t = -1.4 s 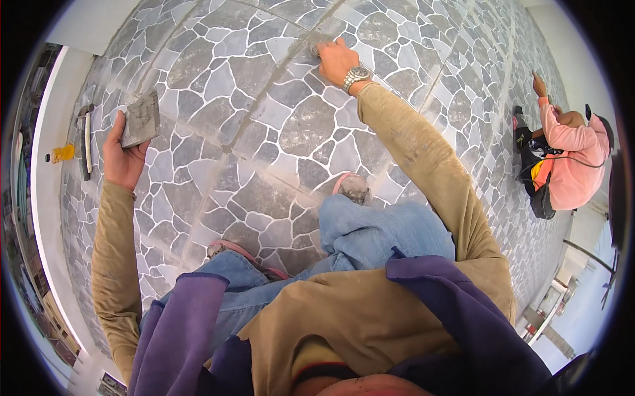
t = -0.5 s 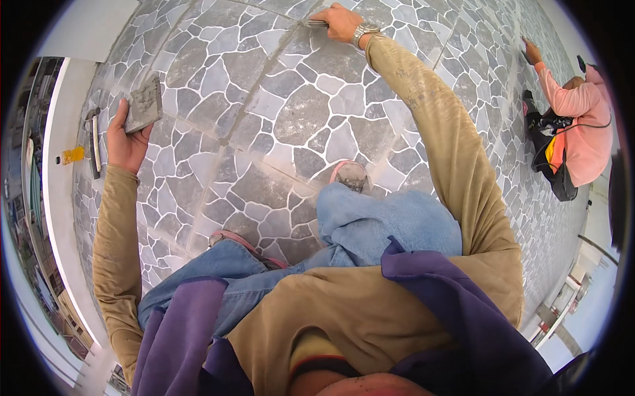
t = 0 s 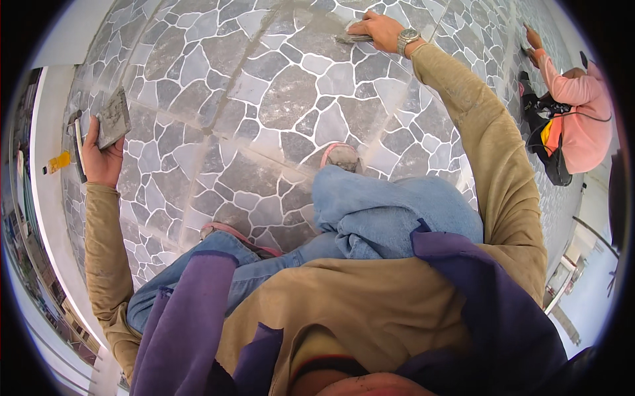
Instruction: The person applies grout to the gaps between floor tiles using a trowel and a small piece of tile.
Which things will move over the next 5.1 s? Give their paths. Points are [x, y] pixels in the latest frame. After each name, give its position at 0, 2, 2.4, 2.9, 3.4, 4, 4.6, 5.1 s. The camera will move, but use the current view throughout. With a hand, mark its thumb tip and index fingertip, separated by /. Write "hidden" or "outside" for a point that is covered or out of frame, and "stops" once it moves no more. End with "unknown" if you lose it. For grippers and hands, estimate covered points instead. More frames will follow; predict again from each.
small grout-covered tile piece: [113, 120] [130, 137] [138, 124] [181, 120] [218, 102] [181, 107] [150, 123] [154, 109]
flat dark grout trowel: [354, 37] [376, 41] [382, 60] [365, 75] [256, 101] [410, 62] [380, 59] [325, 20]
left hand: [93, 120]/[106, 110] [112, 135]/[125, 124] [119, 124]/[133, 115] [160, 109]/[181, 107] [200, 80]/[216, 86] [157, 100]/[176, 97] [126, 120]/[143, 112] [131, 106]/[150, 99]
right hand: [370, 35]/[347, 30] [381, 53]/[373, 41] [382, 73]/[386, 59] [374, 87]/[367, 72] [293, 116]/[244, 116] [413, 71]/[412, 56] [386, 69]/[387, 60] [339, 24]/[321, 15]

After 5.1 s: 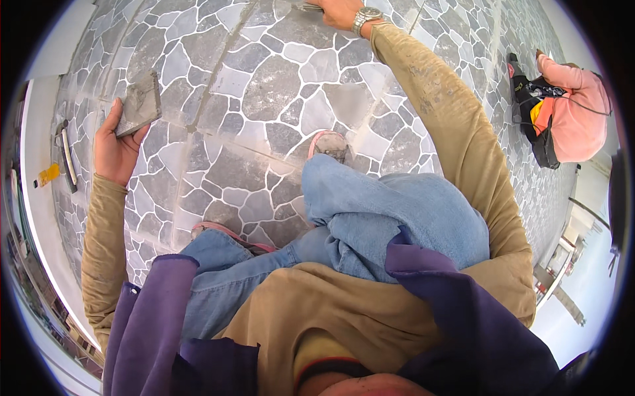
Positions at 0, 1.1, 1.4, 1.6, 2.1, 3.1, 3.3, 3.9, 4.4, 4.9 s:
small grout-covered tile piece: [139, 104] [173, 109] [243, 77] [316, 37] [305, 1] outside outside hidden hidden outside
flat dark grout trowel: [312, 7] [426, 69] [412, 39] [380, 25] [392, 20] outside outside hidden hidden outside
left hand: [116, 103]/[134, 95] [151, 99]/[169, 96] [224, 62]/[242, 67] [292, 32]/[311, 35] outside outside outside unknown
right hand: [326, 11]/[307, 3] [438, 72]/[419, 62] [414, 53]/[415, 33] [381, 51]/[386, 15] [410, 42]/[395, 7] outside outside unknown

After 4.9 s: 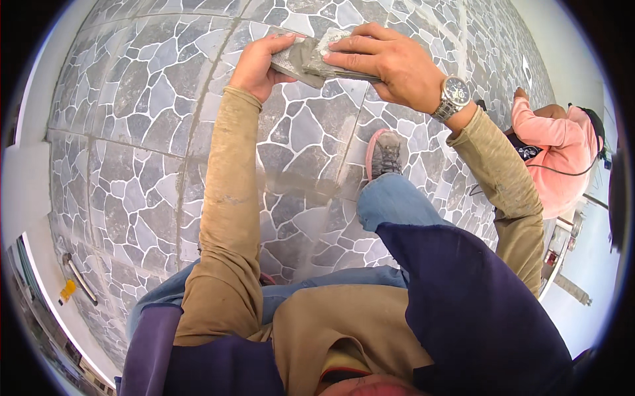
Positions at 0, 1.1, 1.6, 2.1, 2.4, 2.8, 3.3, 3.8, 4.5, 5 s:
small grout-covered tile piece: [298, 61] [235, 86] [235, 81] [257, 49] [312, 40] [266, 56] [279, 38] [290, 21] [289, 31] [335, 52]
flat dark grout trowel: [339, 55] [392, 3] [394, 20] [390, 3] [386, 25] [392, 21] outside [383, 39] [391, 22] [388, 28]
left hand: [290, 36]/[305, 40] [213, 76]/[223, 74] [212, 74]/[225, 68] [236, 42]/[250, 35] [285, 31]/[299, 27] [244, 50]/[257, 41] [254, 34]/[267, 26] [266, 17]/[281, 9] [266, 29]/[281, 20] [314, 46]/[323, 45]
right hand: [372, 67]/[331, 57] [400, 12]/[392, 0] [406, 24]/[393, 11] [402, 4]/outside [399, 28]/[384, 21] [410, 32]/[391, 18] [407, 4]/outside [400, 40]/[383, 32] [406, 32]/[393, 20] [395, 49]/[382, 28]

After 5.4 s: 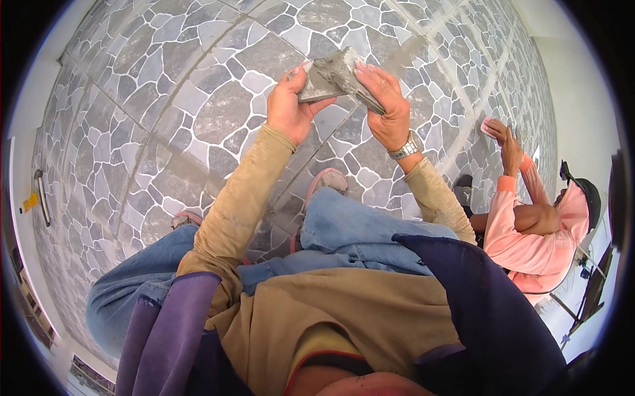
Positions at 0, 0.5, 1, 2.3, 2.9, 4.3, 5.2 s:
small grout-covered tile piece: [319, 80] [321, 66] [340, 95] [271, 60] [306, 53] [278, 56] [133, 148]
flat dark grout trowel: [355, 79] [389, 81] [420, 53] hidden [381, 91] [391, 79] [379, 104]
left hand: [297, 66]/[316, 65] [299, 53]/[310, 47] [319, 79]/[330, 75] [245, 54]/[263, 46] [275, 46]/[296, 42] [253, 41]/[269, 43] [112, 127]/[132, 123]
right hand: [375, 100]/[358, 72] [410, 74]/[400, 80] [422, 51]/[422, 49] [436, 49]/[434, 37] [394, 100]/[383, 82] [407, 93]/[388, 75] [394, 114]/[381, 93]

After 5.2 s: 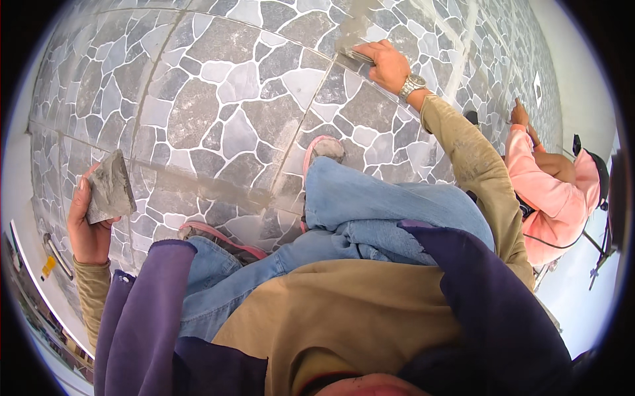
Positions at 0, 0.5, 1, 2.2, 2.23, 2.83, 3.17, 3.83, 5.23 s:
small grout-covered tile piece: [110, 188] [116, 182] [102, 197] [123, 189] [120, 193] [119, 190] [131, 173] [119, 187] [187, 84]
flat dark grout trowel: [357, 55] [347, 66] [378, 56] [363, 35] [363, 38] [370, 17] [345, 67] [378, 15] [261, 63]
left hand: [83, 179]/[102, 164] [87, 176]/[106, 160] [76, 193]/[93, 174] [92, 184]/[110, 168] [91, 186]/[108, 170] [89, 184]/[108, 167] [100, 164]/[120, 149] [93, 180]/[111, 167] [144, 81]/[181, 67]
right hand: [376, 62]/[356, 43] [367, 72]/[343, 56] [400, 60]/[373, 43] [377, 49]/[360, 28] [378, 54]/[360, 34] [375, 27]/[370, 13] [362, 69]/[340, 55] [395, 27]/[377, 12] [300, 81]/[259, 55]

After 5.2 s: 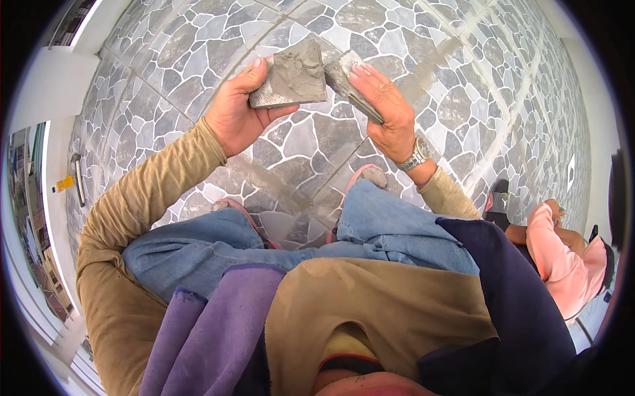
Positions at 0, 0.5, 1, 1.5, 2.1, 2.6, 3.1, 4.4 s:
small grout-covered tile piece: [292, 76] [279, 68] [241, 58] [207, 93] [218, 95] [211, 101] [221, 105] [222, 106]
flat dark grout trowel: [351, 84] [375, 73] [369, 73] [365, 114] [402, 110] [404, 102] [391, 124] [401, 113]
left hand: [262, 58]/[290, 62] [253, 49]/[275, 53] [208, 49]/[233, 46] [184, 84]/[206, 83] [195, 86]/[216, 85] [186, 94]/[209, 92] [196, 93]/[217, 93] [207, 92]/[224, 98]
right hand: [374, 109]/[354, 77] [397, 80]/[382, 74] [372, 83]/[363, 69] [382, 115]/[363, 109] [415, 132]/[397, 112] [411, 116]/[406, 97] [403, 143]/[392, 120] [409, 131]/[398, 109]

